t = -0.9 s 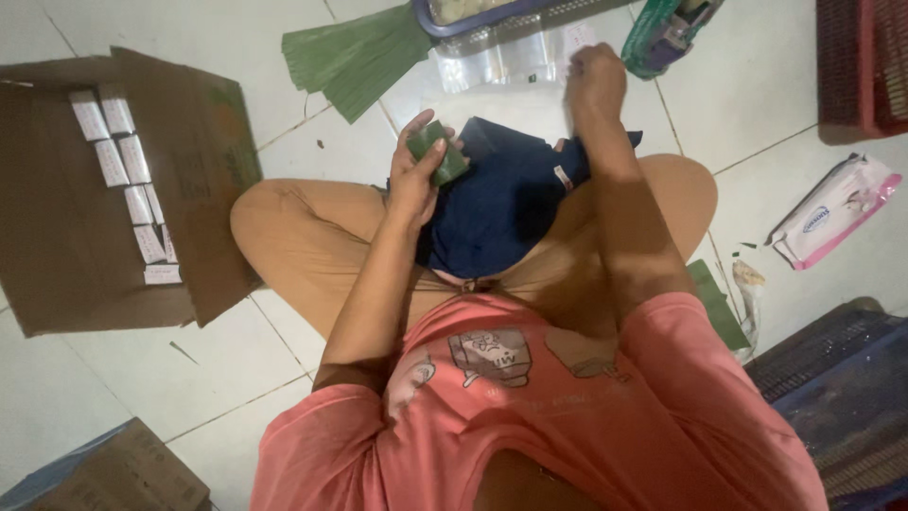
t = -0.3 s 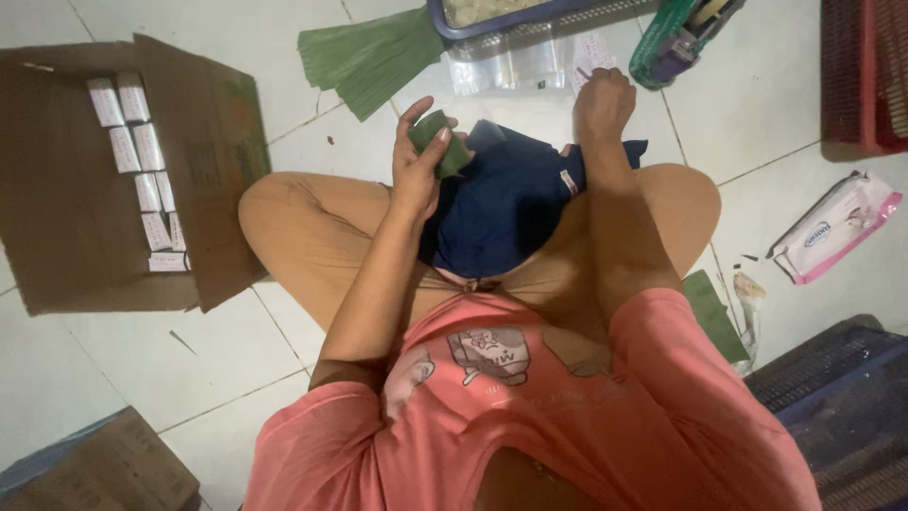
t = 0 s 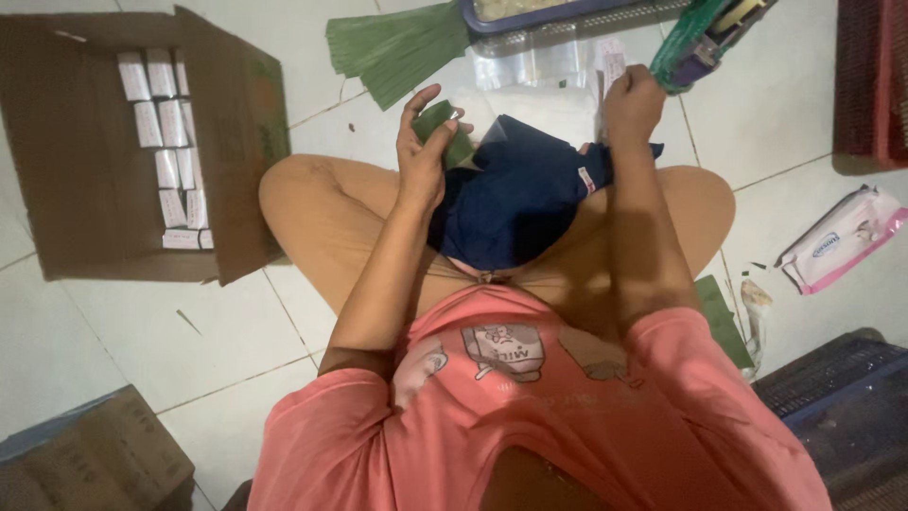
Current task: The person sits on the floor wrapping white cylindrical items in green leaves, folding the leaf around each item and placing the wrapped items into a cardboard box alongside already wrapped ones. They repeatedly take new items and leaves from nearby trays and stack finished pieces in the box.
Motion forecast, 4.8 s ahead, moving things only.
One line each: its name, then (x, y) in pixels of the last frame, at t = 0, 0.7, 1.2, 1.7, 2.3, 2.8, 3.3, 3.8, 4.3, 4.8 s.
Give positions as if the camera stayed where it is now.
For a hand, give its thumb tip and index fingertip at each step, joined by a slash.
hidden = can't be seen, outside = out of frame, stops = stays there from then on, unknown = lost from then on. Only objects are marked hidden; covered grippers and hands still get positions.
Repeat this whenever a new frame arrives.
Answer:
green leaf-wrapped packet: (443, 133) (438, 157) (438, 153) (455, 152) (498, 147) (506, 145) (477, 132) (458, 150) (349, 140) (183, 123)
small white printed paper label: (613, 70) (465, 145) (442, 158) (457, 131) hidden hidden (475, 119) (407, 128) (344, 137) (179, 120)
left hand: (454, 125)/(436, 89) (454, 155)/(421, 103) (450, 144)/(428, 114) (465, 150)/(452, 110) (476, 131)/(478, 130) (483, 132)/(484, 127) (473, 159)/(472, 150) (446, 167)/(441, 156) (351, 155)/(342, 127) (200, 129)/(167, 128)
right hand: (620, 70)/(619, 68) (482, 144)/(485, 129) (473, 162)/(466, 142) (475, 173)/(473, 134) (717, 49)/(711, 46) (689, 71)/(687, 71) (586, 91)/(581, 92) (457, 167)/(470, 137) (357, 161)/(343, 94) (253, 229)/(217, 193)

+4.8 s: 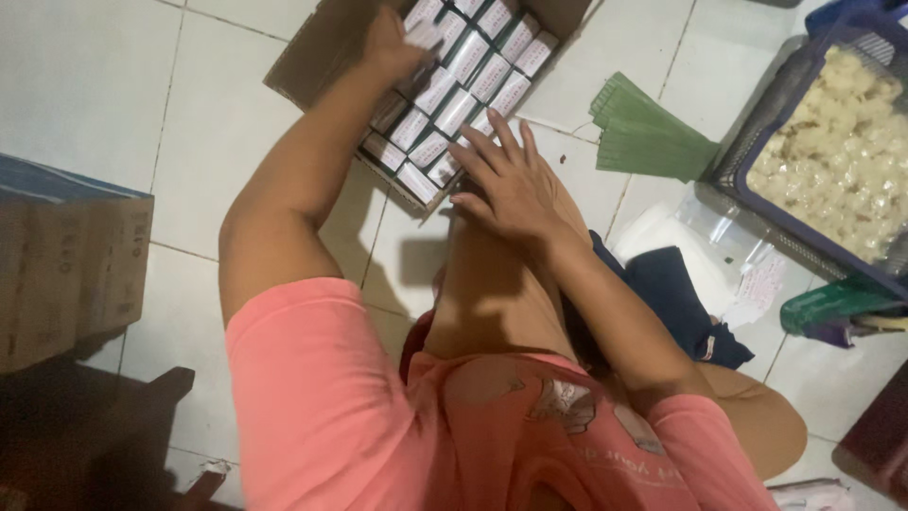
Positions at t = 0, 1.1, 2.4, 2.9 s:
dark blue cloth: (661, 301) (661, 301) (606, 333) (597, 328)
left hand: (432, 58)/(405, 31) (534, 33)/(516, 22) (621, 237)/(611, 220) (626, 233)/(620, 215)
right hand: (456, 199)/(456, 148) (537, 223)/(550, 179) (615, 296)/(621, 305) (634, 299)/(635, 299)

